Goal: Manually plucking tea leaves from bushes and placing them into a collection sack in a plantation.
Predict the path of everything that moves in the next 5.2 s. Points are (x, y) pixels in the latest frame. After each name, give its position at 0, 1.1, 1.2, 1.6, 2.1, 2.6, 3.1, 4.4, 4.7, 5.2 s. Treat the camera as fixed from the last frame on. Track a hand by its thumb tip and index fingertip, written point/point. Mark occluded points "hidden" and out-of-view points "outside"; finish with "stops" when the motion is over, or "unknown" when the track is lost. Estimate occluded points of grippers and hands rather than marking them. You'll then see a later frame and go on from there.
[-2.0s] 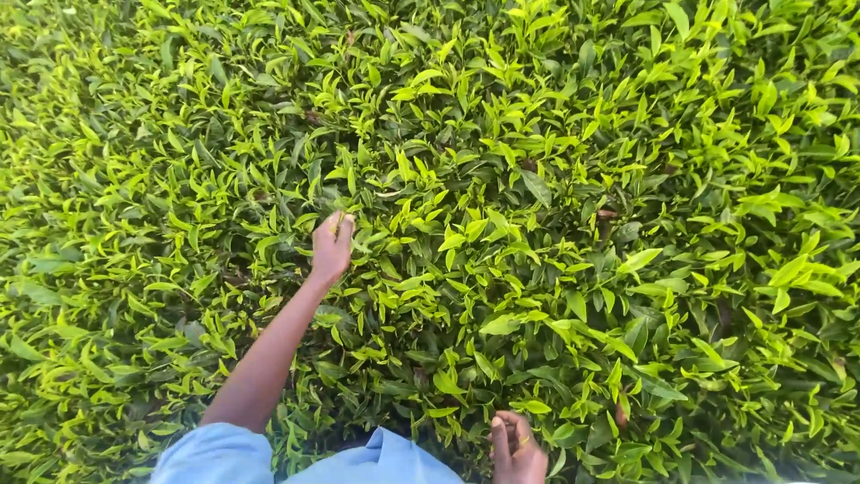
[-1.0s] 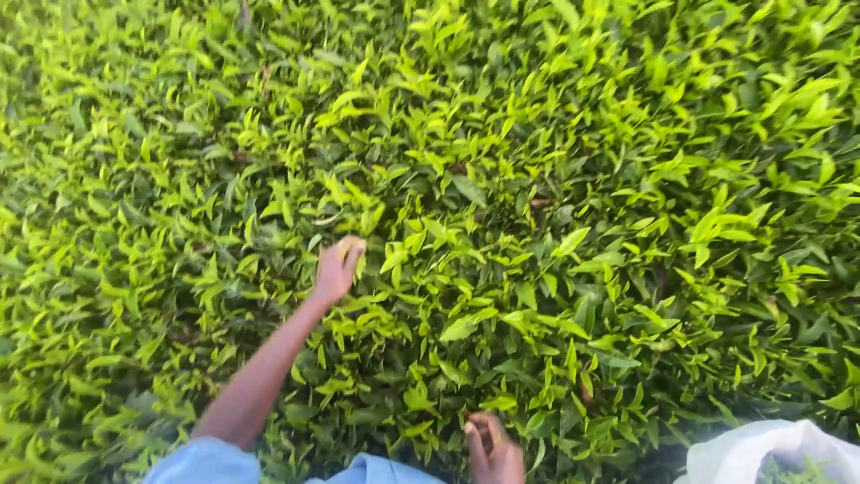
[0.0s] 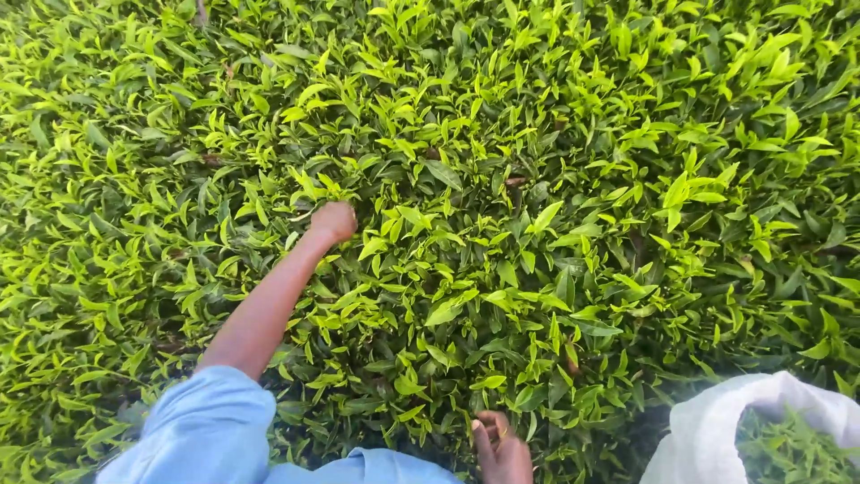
bunch of green tea leaves: hidden (407, 258) (422, 271) (410, 234) (410, 267) (419, 289) (442, 310) (513, 351) (524, 356) (523, 352)
left hand: (341, 225)/(347, 223) (411, 246)/(417, 249) (441, 251)/(426, 270) (408, 203)/(407, 229) (438, 267)/(417, 261) (422, 271)/(424, 274) (445, 292)/(439, 309) (536, 335)/(517, 339) (535, 329)/(523, 348) (528, 321)/(529, 335)
right hand: (477, 423)/(477, 419) (465, 433)/(469, 424) (467, 428)/(472, 420) (480, 448)/(488, 439) (474, 442)/(479, 432) (483, 437)/(489, 425) (487, 450)/(492, 438) (495, 458)/(499, 447) (507, 472)/(512, 463) (523, 474)/(523, 463)

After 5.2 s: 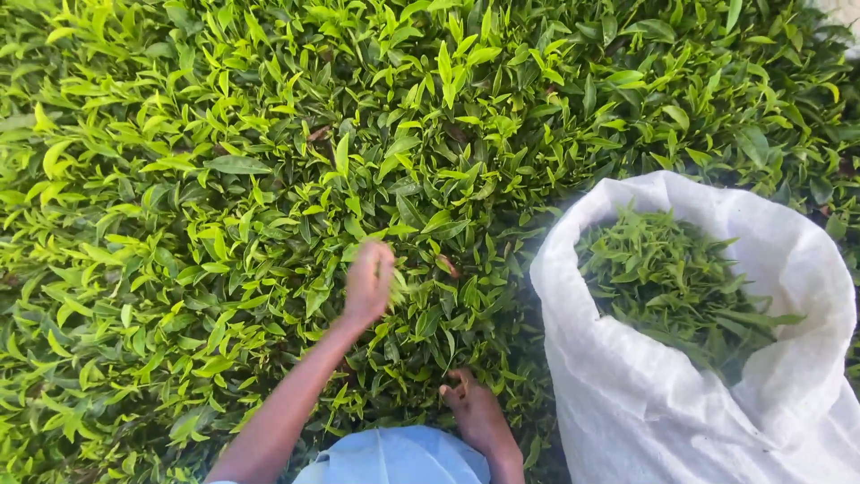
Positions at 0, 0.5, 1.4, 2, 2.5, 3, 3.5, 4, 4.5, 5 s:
bunch of green tea leaves: (395, 284) (398, 262) (362, 338) (386, 363) (409, 324) (399, 357) (368, 374) (396, 335) (333, 380) (354, 354)
small bunch of tea shoots: hidden hidden hidden (471, 328) hidden hidden hidden (456, 359) hidden hidden
left hand: (384, 254)/(393, 266) (411, 232)/(408, 228) (361, 307)/(371, 308) (394, 337)/(401, 347) (417, 307)/(423, 309) (413, 326)/(419, 332) (368, 346)/(380, 344) (409, 315)/(399, 321) (321, 345)/(338, 357) (360, 327)/(354, 351)
right hand: (441, 386)/(446, 375) (437, 385)/(443, 373) (459, 301)/(458, 287) (482, 333)/(471, 349) (460, 340)/(448, 344) (457, 349)/(461, 366) (453, 293)/(442, 310) (461, 333)/(460, 366) (406, 325)/(418, 338) (404, 331)/(406, 343)

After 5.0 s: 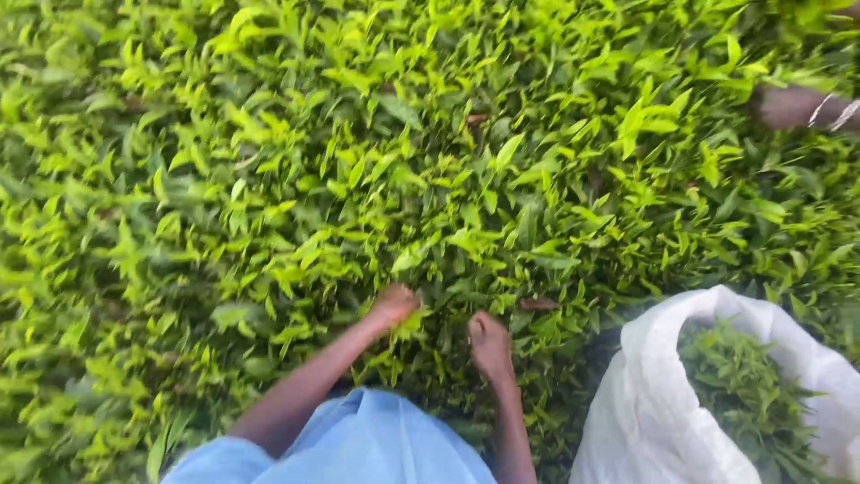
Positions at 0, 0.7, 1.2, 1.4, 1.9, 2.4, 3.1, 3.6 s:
bunch of green tea leaves: (408, 321) (356, 293) (425, 173) (431, 185) (445, 180) (465, 203) (464, 182) (538, 134)
small bunch of tea shoots: hidden (484, 196) (488, 178) (512, 190) (531, 222) hidden hidden hidden
left hand: (424, 299)/(410, 318) (364, 257)/(364, 276) (433, 145)/(432, 161) (454, 171)/(428, 178) (458, 158)/(461, 170) (492, 179)/(482, 193) (479, 183)/(470, 175) (567, 98)/(548, 113)
right hand: (474, 324)/(467, 334) (484, 182)/(479, 196) (482, 192)/(476, 203) (513, 192)/(494, 201) (532, 223)/(513, 233) (530, 200)/(528, 211) (573, 168)/(561, 176) (591, 147)/(586, 134)

